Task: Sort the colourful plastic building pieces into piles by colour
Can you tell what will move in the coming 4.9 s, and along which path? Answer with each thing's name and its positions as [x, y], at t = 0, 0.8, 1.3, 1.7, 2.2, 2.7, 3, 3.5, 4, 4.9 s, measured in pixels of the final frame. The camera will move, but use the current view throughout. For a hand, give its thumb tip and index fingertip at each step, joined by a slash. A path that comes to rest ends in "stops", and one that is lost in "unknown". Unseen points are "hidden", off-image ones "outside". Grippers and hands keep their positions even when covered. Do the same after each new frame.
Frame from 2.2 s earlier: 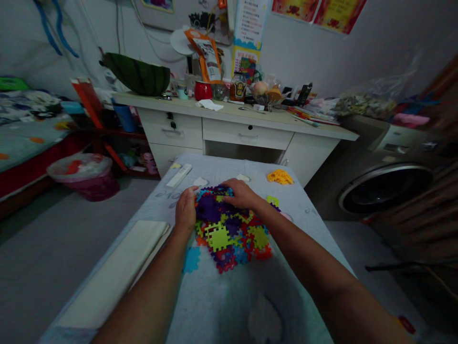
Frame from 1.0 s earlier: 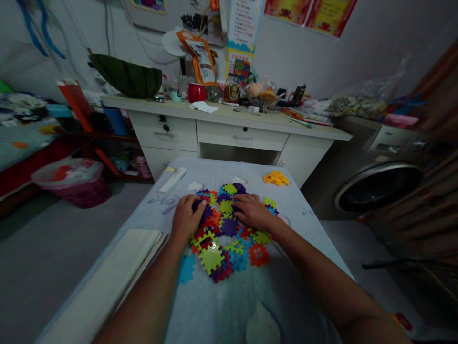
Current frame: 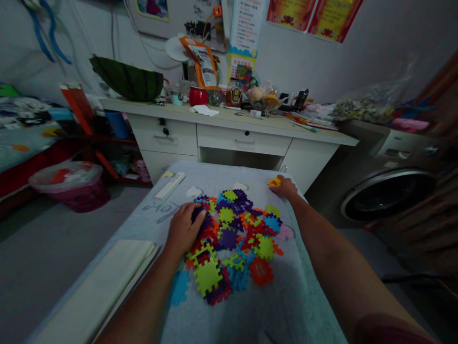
bunch of yellow building pieces: [275, 183] [275, 185] [239, 211] [233, 214] [233, 214] hidden hidden hidden hidden hidden
single yellow building piece: hidden hidden [272, 190] [267, 192] [249, 204] hidden hidden hidden hidden hidden
left hand: [204, 211]/[202, 206] [204, 211]/[202, 206] [204, 211]/[202, 207] [205, 214]/[202, 207] [205, 212]/[202, 207] [205, 211]/[203, 207] [202, 209]/[201, 206] [205, 218]/[202, 208] [197, 211]/[195, 203] [216, 223]/[214, 205]
right hand: [270, 186]/[279, 176] [277, 190]/[276, 177] [253, 212]/[240, 197] [266, 194]/[267, 187] [251, 209]/[244, 194] [234, 209]/[229, 202] [223, 217]/[218, 205] [249, 230]/[239, 225] [214, 205]/[212, 197] [250, 220]/[247, 215]

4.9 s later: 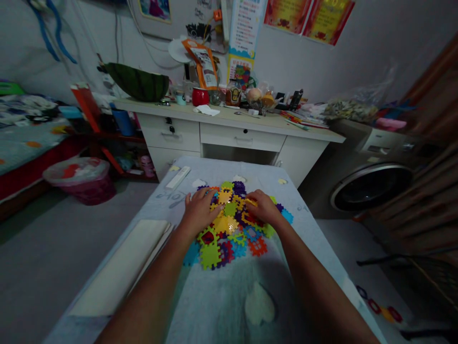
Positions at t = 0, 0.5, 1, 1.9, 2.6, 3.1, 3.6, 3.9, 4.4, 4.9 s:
pile of colourful plastic building pieces: [232, 223] [230, 224] [233, 223] [230, 226] [229, 229] [229, 229] [230, 229] [229, 230] stops
left hand: [219, 207]/[217, 193] [212, 254]/[209, 215] [215, 250]/[205, 215] [225, 211]/[218, 192] [226, 222]/[212, 196] [229, 212]/[218, 190] [216, 203]/[211, 196] [219, 200]/[207, 185] [226, 198]/[219, 184] [232, 199]/[232, 188]
right hand: [248, 205]/[245, 201] [238, 203]/[242, 211] unknown

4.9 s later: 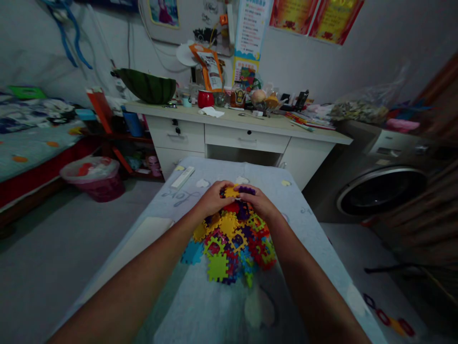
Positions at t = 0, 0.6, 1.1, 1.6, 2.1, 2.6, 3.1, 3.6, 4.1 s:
pile of colourful plastic building pieces: [231, 232] [234, 234] [235, 233] [235, 231] [235, 233] [232, 237] [234, 234] [234, 221] [232, 216]
left hand: [234, 199]/[234, 188] [217, 256]/[211, 213] [229, 238]/[219, 203] [233, 221]/[220, 195] [221, 210]/[217, 187] [213, 278]/[211, 221] [224, 280]/[226, 228] [234, 238]/[226, 212] [231, 217]/[218, 189]
right hand: [239, 196]/[236, 190] [261, 214]/[266, 204] [242, 221]/[247, 204] [244, 209]/[245, 200] [252, 208]/[249, 204] [265, 284]/[268, 229] [247, 262]/[249, 224] [245, 231]/[248, 215] [243, 204]/[248, 190]

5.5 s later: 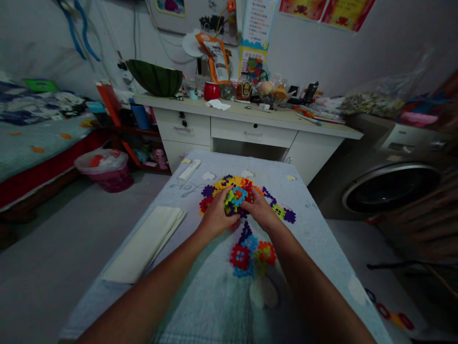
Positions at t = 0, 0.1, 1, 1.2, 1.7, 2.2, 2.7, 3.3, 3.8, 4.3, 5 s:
pile of colourful plastic building pieces: [236, 201] [236, 198] [229, 203] [230, 204] [235, 207] [236, 206] [234, 207] [233, 209] [229, 207] [227, 205] [232, 204]
left hand: [236, 214]/[232, 188] [235, 206]/[230, 180] [225, 218]/[211, 189] [226, 210]/[213, 184] [237, 191]/[235, 183] [230, 186]/[228, 184] [224, 192]/[218, 180] [216, 202]/[212, 195] [213, 202]/[210, 195] [211, 201]/[211, 194] [203, 197]/[209, 196]

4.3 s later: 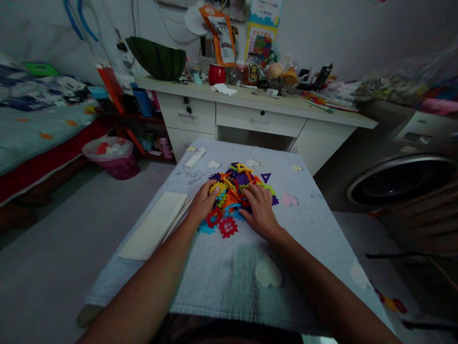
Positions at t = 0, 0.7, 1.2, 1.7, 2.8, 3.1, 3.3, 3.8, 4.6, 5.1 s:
left hand: [217, 188]/[217, 181] [210, 183]/[215, 183] [217, 188]/[216, 180] [220, 190]/[217, 180] [218, 188]/[215, 178] [219, 189]/[216, 178] [218, 189]/[216, 179] [217, 188]/[214, 177] [219, 188]/[217, 179] [207, 181]/[213, 178]
right hand: [240, 210]/[242, 191] [211, 237]/[208, 225] [248, 188]/[245, 182] unknown

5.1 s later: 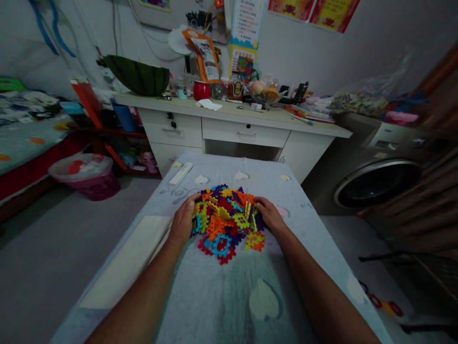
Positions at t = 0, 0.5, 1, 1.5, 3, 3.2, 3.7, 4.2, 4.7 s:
orange square building piece: [248, 200] [248, 196] [246, 174] [244, 174] hidden [275, 179] stops
right hand: [256, 204]/[251, 201] [254, 195]/[255, 195] [249, 173]/[250, 174] [249, 183]/[244, 181] unknown

